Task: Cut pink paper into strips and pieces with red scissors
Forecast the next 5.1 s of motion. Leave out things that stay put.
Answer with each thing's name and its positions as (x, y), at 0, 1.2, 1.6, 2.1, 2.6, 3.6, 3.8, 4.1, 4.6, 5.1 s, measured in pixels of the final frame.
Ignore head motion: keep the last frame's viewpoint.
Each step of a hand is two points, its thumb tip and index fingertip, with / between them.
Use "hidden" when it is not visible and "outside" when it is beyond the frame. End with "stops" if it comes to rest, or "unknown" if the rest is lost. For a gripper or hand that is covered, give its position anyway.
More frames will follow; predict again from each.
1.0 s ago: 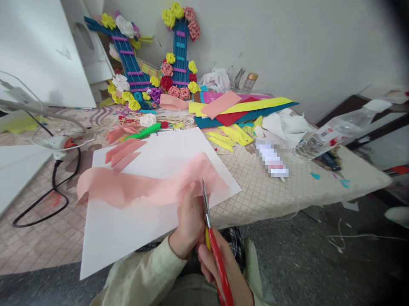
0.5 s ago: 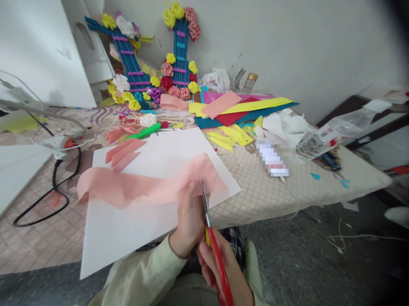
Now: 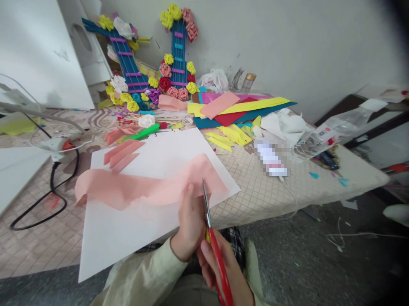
left hand: (191, 182)/(200, 180) (190, 184)/(200, 185) (187, 185)/(199, 179) (184, 179)/(199, 171) (187, 182)/(204, 174) (189, 184)/(201, 178) (189, 184)/(202, 178) (188, 184)/(203, 177) (185, 184)/(199, 178) (191, 185)/(207, 177)

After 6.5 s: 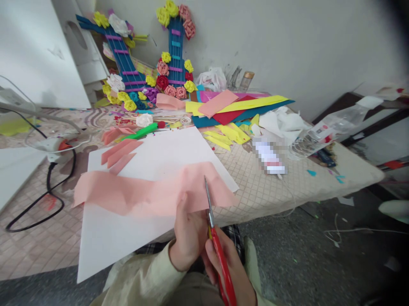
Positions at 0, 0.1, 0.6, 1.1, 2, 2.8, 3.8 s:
right hand: (204, 238)/(205, 250) (203, 238)/(205, 250) (201, 241)/(207, 252) (200, 241)/(207, 252) (205, 236)/(206, 247) (200, 235)/(205, 246) (202, 230)/(208, 242)

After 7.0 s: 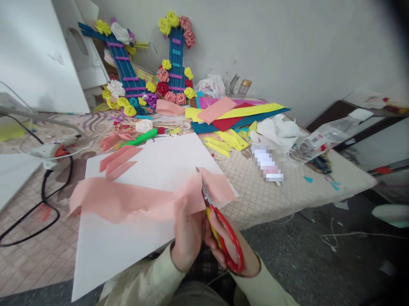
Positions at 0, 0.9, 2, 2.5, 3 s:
red and yellow scissors: (213, 214) (256, 181) (234, 165) (223, 138) (226, 196)
long pink paper strip: (144, 203) (122, 222) (128, 220) (131, 217) (143, 211)
small pink paper rectangle: (220, 188) (219, 181) (211, 175) (197, 147) (197, 147)
left hand: (185, 194)/(206, 186) (155, 216)/(173, 196) (164, 207)/(173, 196) (167, 203)/(172, 192) (208, 211)/(215, 206)
right hand: (210, 209)/(207, 229) (243, 179)/(248, 181) (228, 168)/(229, 165) (217, 131)/(218, 136) (206, 205)/(220, 205)

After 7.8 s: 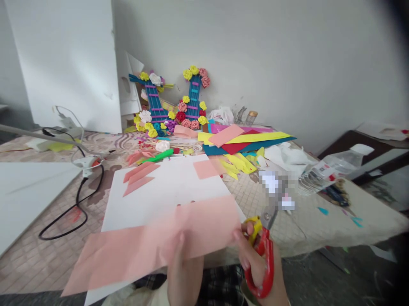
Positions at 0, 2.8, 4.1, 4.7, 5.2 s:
red and yellow scissors: (263, 233) (212, 279) (208, 269) (210, 265) (209, 265)
long pink paper strip: (157, 242) (155, 218) stops
left hand: (183, 233)/(185, 217) (174, 209)/(180, 197) (173, 213)/(179, 196) stops
right hand: (235, 228)/(247, 234) outside (200, 290)/(197, 287) (198, 282)/(198, 282) (199, 282)/(199, 282)

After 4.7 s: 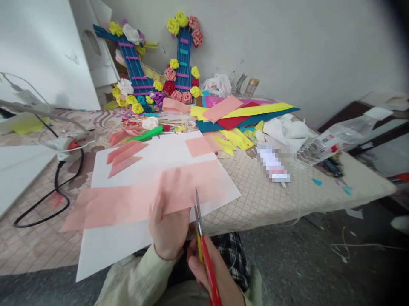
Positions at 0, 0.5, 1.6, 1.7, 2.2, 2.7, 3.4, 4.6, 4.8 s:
right hand: (189, 257)/(191, 254) (190, 256)/(192, 253) (191, 248)/(192, 257) (191, 248)/(193, 257) (192, 255)/(190, 257) (194, 254)/(191, 256) (193, 249)/(193, 259) (192, 241)/(193, 259) (192, 241)/(192, 258)

